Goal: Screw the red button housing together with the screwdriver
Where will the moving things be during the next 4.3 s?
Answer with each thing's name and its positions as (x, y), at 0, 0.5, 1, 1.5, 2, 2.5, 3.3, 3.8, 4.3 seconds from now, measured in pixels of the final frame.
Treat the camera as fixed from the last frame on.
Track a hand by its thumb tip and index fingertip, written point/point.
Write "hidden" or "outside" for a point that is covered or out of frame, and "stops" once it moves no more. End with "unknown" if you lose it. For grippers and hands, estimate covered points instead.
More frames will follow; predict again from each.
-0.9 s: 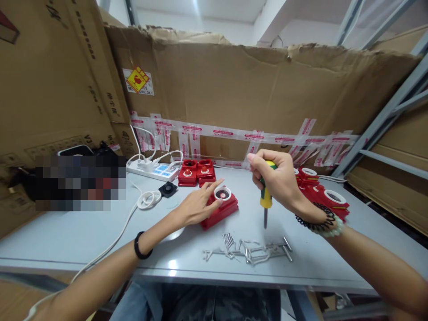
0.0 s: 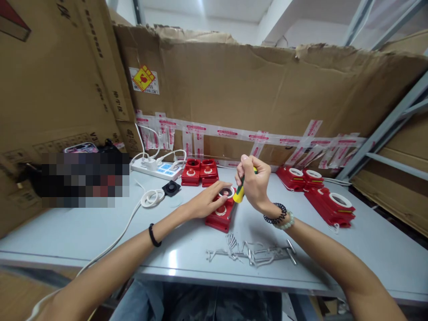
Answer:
left hand: (228, 197)/(234, 187) (225, 194)/(227, 186) stops
right hand: (243, 155)/(246, 175) (246, 155)/(247, 174) (229, 169)/(240, 173) (236, 176)/(246, 179) (241, 189)/(232, 178) (236, 180)/(232, 173) (232, 184)/(233, 171) (238, 184)/(239, 172) (241, 178)/(241, 178)

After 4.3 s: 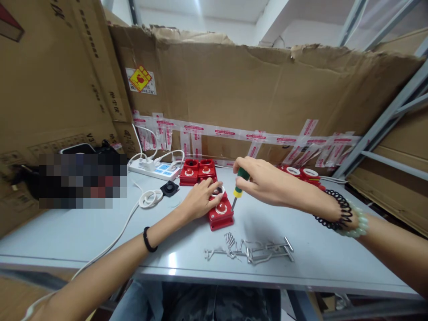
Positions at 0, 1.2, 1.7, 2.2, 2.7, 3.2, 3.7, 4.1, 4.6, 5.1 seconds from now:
green and yellow screwdriver: (238, 191) (237, 190) (236, 190) (237, 190) (266, 218) (259, 228) (269, 249) (268, 241) (247, 190) (247, 193)
left hand: (221, 194)/(222, 186) (221, 195)/(222, 185) (220, 195)/(223, 185) (221, 194)/(222, 186) (221, 194)/(222, 185) (221, 194)/(222, 185) (221, 194)/(222, 185) (220, 194)/(223, 182) (222, 213)/(218, 194) (223, 218)/(218, 195)
right hand: (237, 177)/(238, 177) (235, 179)/(230, 172) (236, 178)/(236, 171) (234, 178)/(234, 170) (231, 189)/(243, 199) (233, 208)/(235, 210) (238, 236)/(239, 235) (237, 218)/(240, 223) (242, 157)/(249, 173) (244, 163)/(250, 177)

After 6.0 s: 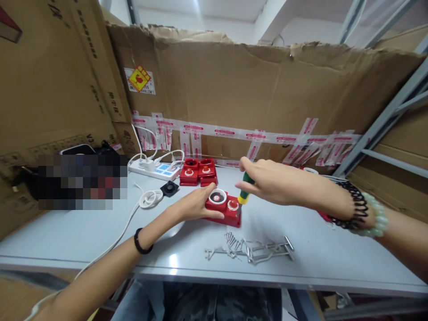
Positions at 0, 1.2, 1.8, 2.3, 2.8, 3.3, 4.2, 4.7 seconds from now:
green and yellow screwdriver: (244, 194) (246, 193) (245, 191) (245, 192) (245, 192) (245, 192) (243, 193) (278, 224)
right hand: (239, 184)/(244, 178) (242, 178)/(239, 166) (242, 176)/(242, 169) (245, 189)/(236, 172) (243, 181)/(243, 174) (243, 184)/(245, 178) (243, 183)/(241, 174) (238, 194)/(248, 204)

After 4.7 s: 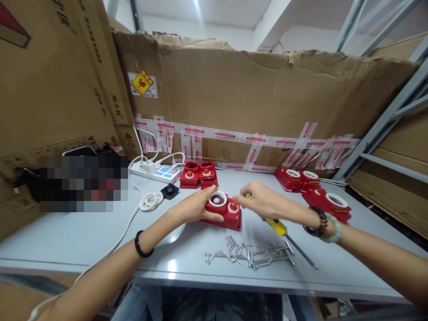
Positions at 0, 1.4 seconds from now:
green and yellow screwdriver: (278, 227) (255, 189)
right hand: (238, 196)/(248, 207) (251, 145)/(258, 168)

